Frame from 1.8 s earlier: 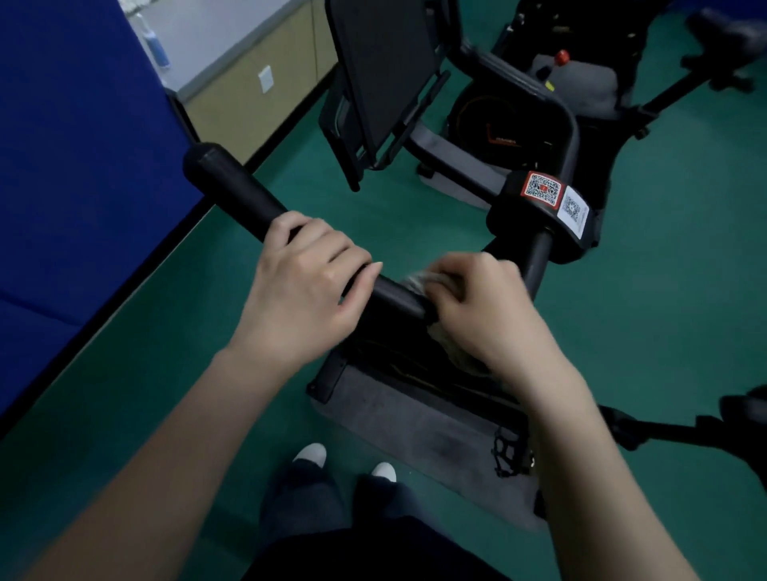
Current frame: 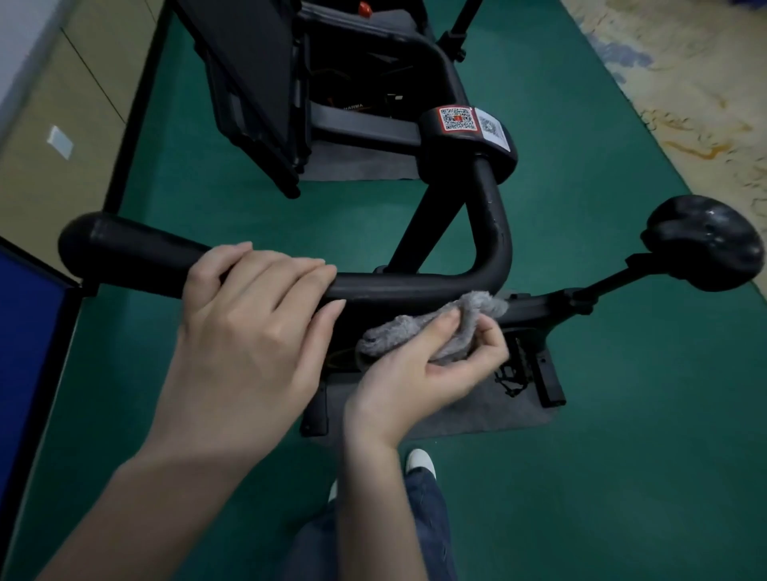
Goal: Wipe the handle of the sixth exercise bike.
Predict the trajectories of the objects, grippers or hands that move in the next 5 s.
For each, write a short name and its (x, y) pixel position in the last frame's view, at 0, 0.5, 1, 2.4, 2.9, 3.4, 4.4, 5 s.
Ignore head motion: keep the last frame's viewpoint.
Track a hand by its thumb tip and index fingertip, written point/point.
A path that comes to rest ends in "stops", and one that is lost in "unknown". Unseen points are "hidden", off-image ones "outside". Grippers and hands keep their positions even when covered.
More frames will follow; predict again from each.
gray cleaning cloth: hidden (431, 277) (457, 280) (504, 199) (498, 172) (510, 210) (490, 152) (464, 242)
left hand: (327, 293)/(321, 270) (360, 305)/(330, 277) (355, 307)/(331, 278) (510, 281)/(456, 267) (509, 276)/(464, 267) (507, 287)/(474, 263) (507, 285)/(474, 263) (528, 271)/(477, 265)

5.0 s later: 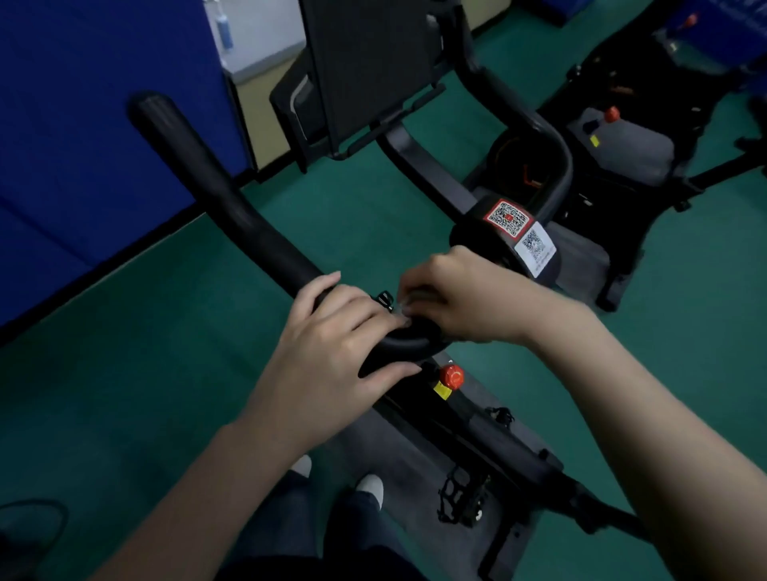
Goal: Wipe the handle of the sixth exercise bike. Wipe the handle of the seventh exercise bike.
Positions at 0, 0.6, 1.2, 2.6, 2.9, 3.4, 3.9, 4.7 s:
gray cleaning cloth: (413, 305) (419, 307) (522, 303) outside outside outside outside outside
left hand: (421, 362)/(401, 328) (432, 358)/(402, 329) (471, 354)/(436, 319) outside outside outside outside outside
right hand: (401, 300)/(395, 305) (416, 301)/(409, 301) (521, 290)/(511, 282) outside outside outside outside outside

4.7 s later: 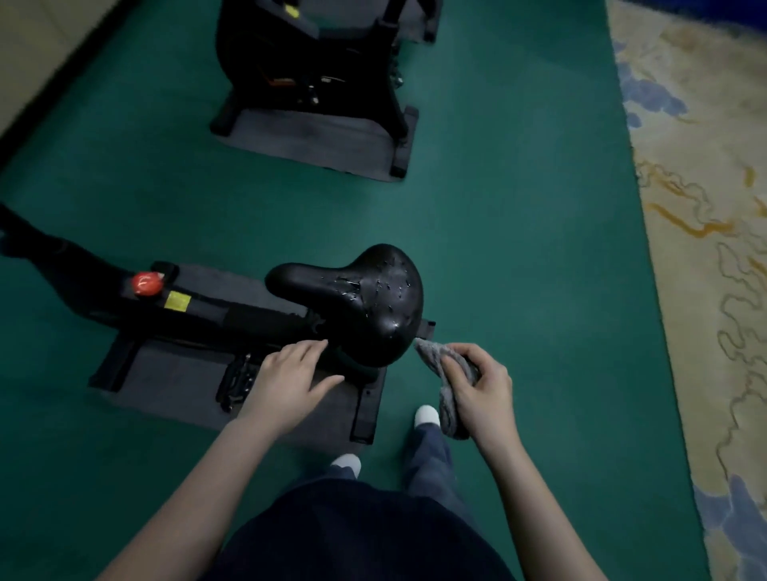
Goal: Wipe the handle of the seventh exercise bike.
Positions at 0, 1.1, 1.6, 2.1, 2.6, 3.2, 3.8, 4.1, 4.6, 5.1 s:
gray cleaning cloth: (448, 377) (382, 256) (367, 268) (342, 270) (314, 283) (351, 293) (369, 274) (386, 280) (386, 256) (393, 244)
left hand: (341, 371)/(324, 333) (373, 328)/(338, 324) (360, 329)/(336, 319) (353, 321)/(332, 314) (352, 325)/(336, 315) (368, 335)/(346, 332) (370, 338)/(346, 333) (370, 336)/(348, 330) stops
right hand: (441, 357)/(437, 357) (377, 252)/(372, 256) (359, 266)/(354, 267) (333, 268)/(329, 269) (325, 288)/(318, 296) (361, 294)/(356, 301) (376, 278)/(366, 284) (397, 281)/(387, 287) (383, 253)/(376, 256) (382, 239)/(376, 240)

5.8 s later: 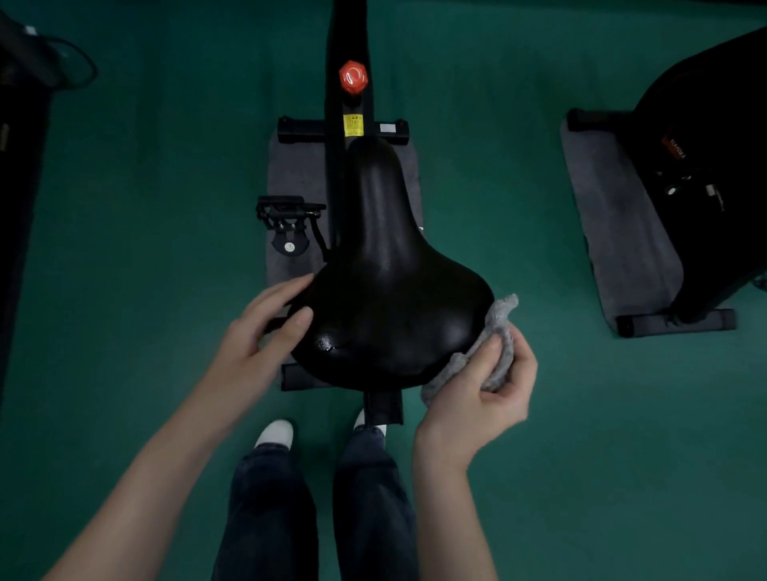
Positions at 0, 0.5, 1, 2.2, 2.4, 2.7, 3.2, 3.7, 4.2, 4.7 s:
gray cleaning cloth: (479, 350) (412, 359) (332, 302) (334, 305) (307, 333) (372, 365) (460, 544) outside outside outside
left hand: (311, 317)/(322, 279) (316, 387)/(316, 276) (305, 349)/(311, 278) (307, 370)/(311, 280) (306, 366)/(305, 282) (291, 372)/(303, 290) (304, 409)/(322, 332) outside/(554, 487) outside outside
right hand: (498, 341)/(503, 325) (410, 361)/(419, 343) (316, 318)/(313, 293) (338, 315)/(325, 304) (320, 369)/(288, 347) (378, 389)/(361, 367) (482, 509)/(483, 488) outside outside outside

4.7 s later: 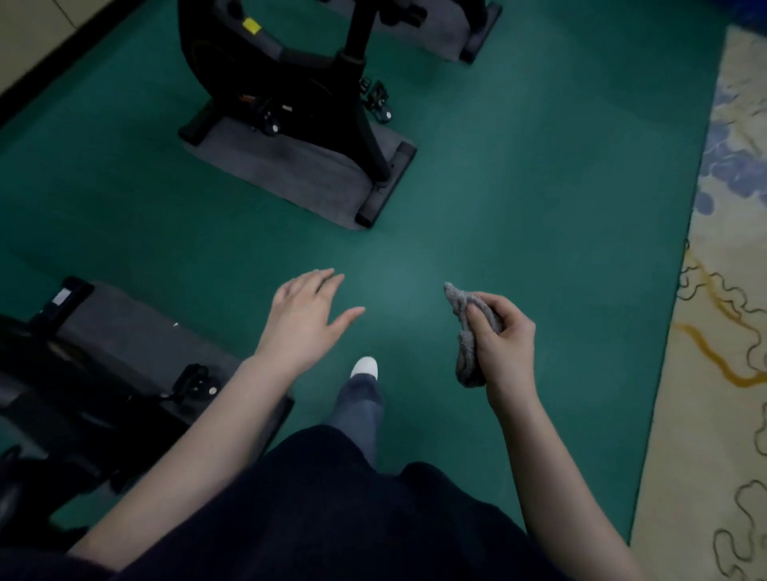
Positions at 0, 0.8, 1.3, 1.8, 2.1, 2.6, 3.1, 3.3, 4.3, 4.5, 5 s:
gray cleaning cloth: (469, 331) (544, 96) (558, 22) outside outside outside outside outside outside outside outside
left hand: (360, 305)/(339, 270) (429, 104)/(404, 89) (455, 41)/(429, 32) outside outside outside outside outside outside outside outside
right hand: (469, 306)/(463, 299) (542, 80)/(543, 65) (551, 9)/outside outside outside outside outside outside outside outside outside

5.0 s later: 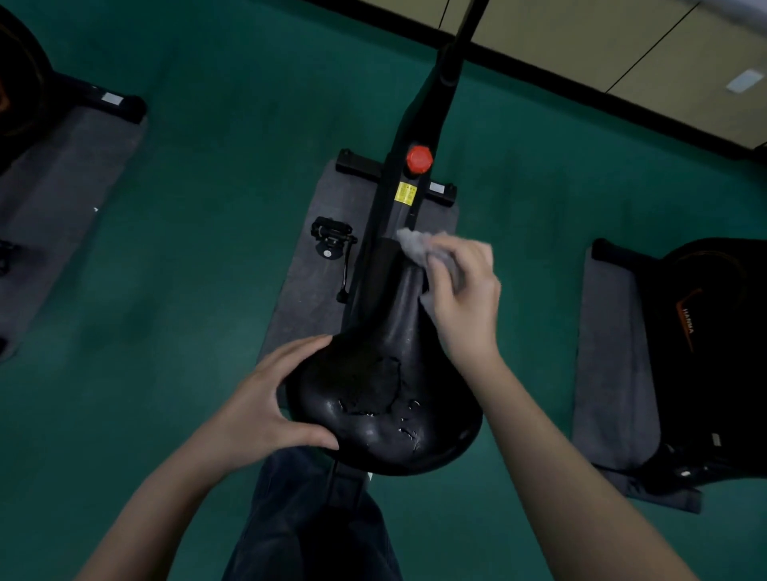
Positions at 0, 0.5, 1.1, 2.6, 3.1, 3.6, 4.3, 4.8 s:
gray cleaning cloth: (431, 261) (453, 349) (448, 370) (478, 410) (449, 435) (410, 468) (355, 417) (341, 398)
left hand: (342, 449)/(337, 338) (340, 452)/(340, 345) (338, 443)/(336, 342) (336, 464)/(329, 355) (314, 465)/(326, 352) (314, 462)/(327, 352) (319, 448)/(322, 349) (314, 447)/(321, 348)
right hand: (433, 259)/(422, 249) (443, 323)/(436, 328) (453, 374)/(443, 360) (484, 398)/(479, 383) unknown

